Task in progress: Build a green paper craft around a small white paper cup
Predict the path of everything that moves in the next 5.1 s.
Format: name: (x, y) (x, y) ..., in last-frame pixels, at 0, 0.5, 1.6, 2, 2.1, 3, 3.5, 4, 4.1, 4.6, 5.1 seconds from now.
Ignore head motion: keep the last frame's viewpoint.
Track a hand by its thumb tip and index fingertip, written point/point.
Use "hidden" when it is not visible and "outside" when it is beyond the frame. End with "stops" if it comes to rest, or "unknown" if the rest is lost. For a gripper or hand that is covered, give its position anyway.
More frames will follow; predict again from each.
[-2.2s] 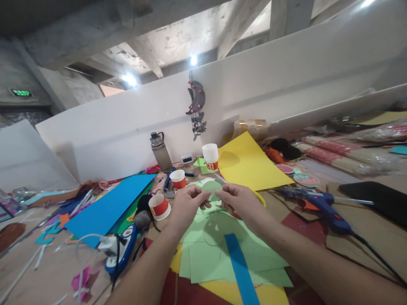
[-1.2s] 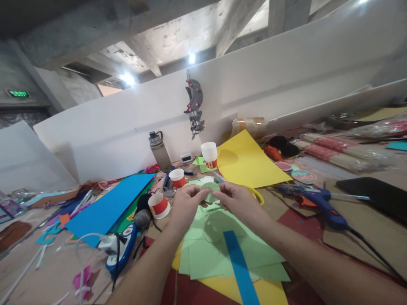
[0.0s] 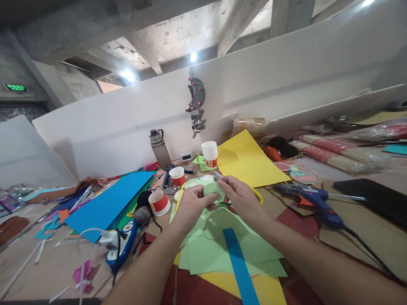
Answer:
light green paper circle: (214, 191) (211, 188) (194, 181) (197, 182) (198, 183) (202, 187) (208, 190) (200, 191) (199, 191) (194, 187) (223, 186)
light green paper circle: (214, 223) (214, 223) (214, 227) (212, 223) (214, 225) (225, 184) (219, 189) (209, 195) (209, 198) (208, 201) (204, 212)
left hand: (221, 194)/(216, 198) (208, 185)/(206, 188) (198, 180)/(195, 179) (200, 182)/(197, 186) (201, 183)/(198, 186) (208, 190)/(204, 194) (204, 184)/(202, 190) (195, 190)/(188, 191) (194, 194)/(190, 191) (186, 192)/(187, 191) (207, 203)/(204, 201)
right hand: (218, 182)/(219, 190) (216, 185)/(218, 191) (214, 234)/(208, 217) (215, 234)/(210, 219) (216, 233)/(209, 218) (227, 179)/(228, 180) (222, 182)/(223, 177) (215, 189)/(215, 187) (212, 193)/(212, 193) (213, 199)/(211, 195) (226, 180)/(226, 175)

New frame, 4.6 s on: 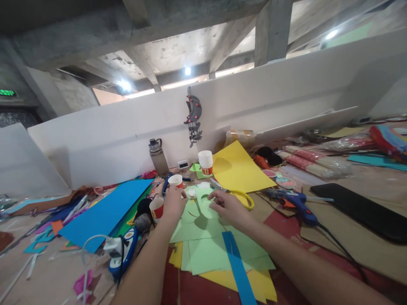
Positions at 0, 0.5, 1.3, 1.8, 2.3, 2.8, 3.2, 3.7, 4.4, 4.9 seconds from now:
light green paper circle: (193, 194) (220, 192) (205, 191) (200, 188) (201, 190) (195, 188) (198, 188) (198, 188) (194, 185) (198, 186)
light green paper circle: (207, 206) (205, 216) (209, 229) stops
blue hot glue gun: (298, 203) (298, 203) (298, 203) (297, 199) (258, 192) (218, 185) (218, 188) (219, 189) (219, 190) (222, 185)
left hand: (186, 199)/(186, 198) (207, 208)/(203, 206) (204, 192)/(200, 196) (198, 190)/(195, 190) (200, 191)/(196, 193) (194, 188)/(192, 191) (199, 189)/(200, 187) (200, 190)/(202, 187) (196, 189)/(196, 183) (199, 189)/(199, 184)
right hand: (211, 204)/(210, 201) (222, 187)/(222, 183) (237, 189)/(237, 190) (302, 207)/(305, 210) unknown

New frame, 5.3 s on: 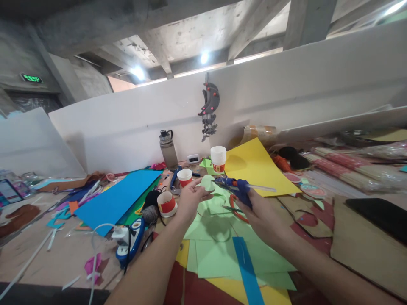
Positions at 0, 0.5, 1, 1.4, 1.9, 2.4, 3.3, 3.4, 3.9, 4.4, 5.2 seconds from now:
light green paper circle: (208, 183) (211, 185) (209, 183) (208, 182) (211, 185) (207, 181) (207, 183) (207, 183) (210, 185) (201, 178) (217, 188)
left hand: (209, 186)/(207, 178) (212, 187)/(212, 180) (210, 187)/(210, 182) (210, 186)/(208, 181) (212, 188)/(211, 182) (208, 187)/(208, 179) (209, 185)/(209, 179) (209, 185)/(209, 179) (211, 187)/(210, 179) (201, 181)/(198, 174) (215, 190)/(215, 182)

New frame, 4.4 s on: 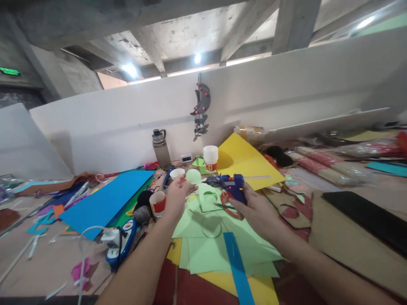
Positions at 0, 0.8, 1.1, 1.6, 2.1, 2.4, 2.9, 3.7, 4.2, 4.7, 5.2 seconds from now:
light green paper circle: (193, 177) (209, 187) (208, 186) (223, 182) (224, 182) (223, 186) (213, 193) (216, 197) (219, 197) (221, 200) (222, 199)
light green paper circle: (212, 227) (212, 227) (212, 227) (212, 227) (212, 226) (213, 203) (213, 197) hidden hidden hidden hidden
left hand: (193, 181)/(190, 174) (207, 189)/(207, 181) (207, 189)/(208, 181) (206, 189)/(205, 189) (215, 231)/(216, 222) (214, 199)/(208, 199) (207, 196)/(214, 187) (219, 194)/(218, 189) (223, 195)/(217, 199) (225, 196)/(217, 204) (229, 199)/(219, 206)

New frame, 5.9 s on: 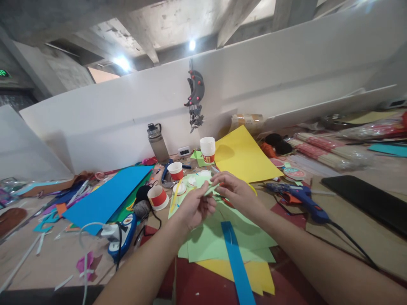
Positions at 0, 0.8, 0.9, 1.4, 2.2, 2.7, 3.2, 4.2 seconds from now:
light green paper circle: (211, 189) (213, 187) (212, 188) (210, 188) (187, 178) (185, 179) (183, 180) (192, 173)
dark green pencil: hidden hidden hidden hidden hidden (213, 208) (221, 220) (221, 220)
left hand: (207, 180)/(213, 195) (216, 185)/(214, 188) (215, 186)/(212, 191) (213, 184)/(213, 187) (192, 176)/(190, 171) (190, 176)/(187, 173) (186, 173)/(184, 172) (194, 165)/(193, 164)
right hand: (217, 185)/(215, 183) (217, 182)/(222, 192) (218, 180)/(220, 191) (218, 179)/(219, 190) (228, 190)/(232, 186) (215, 206)/(220, 206) (238, 193)/(238, 182) unknown

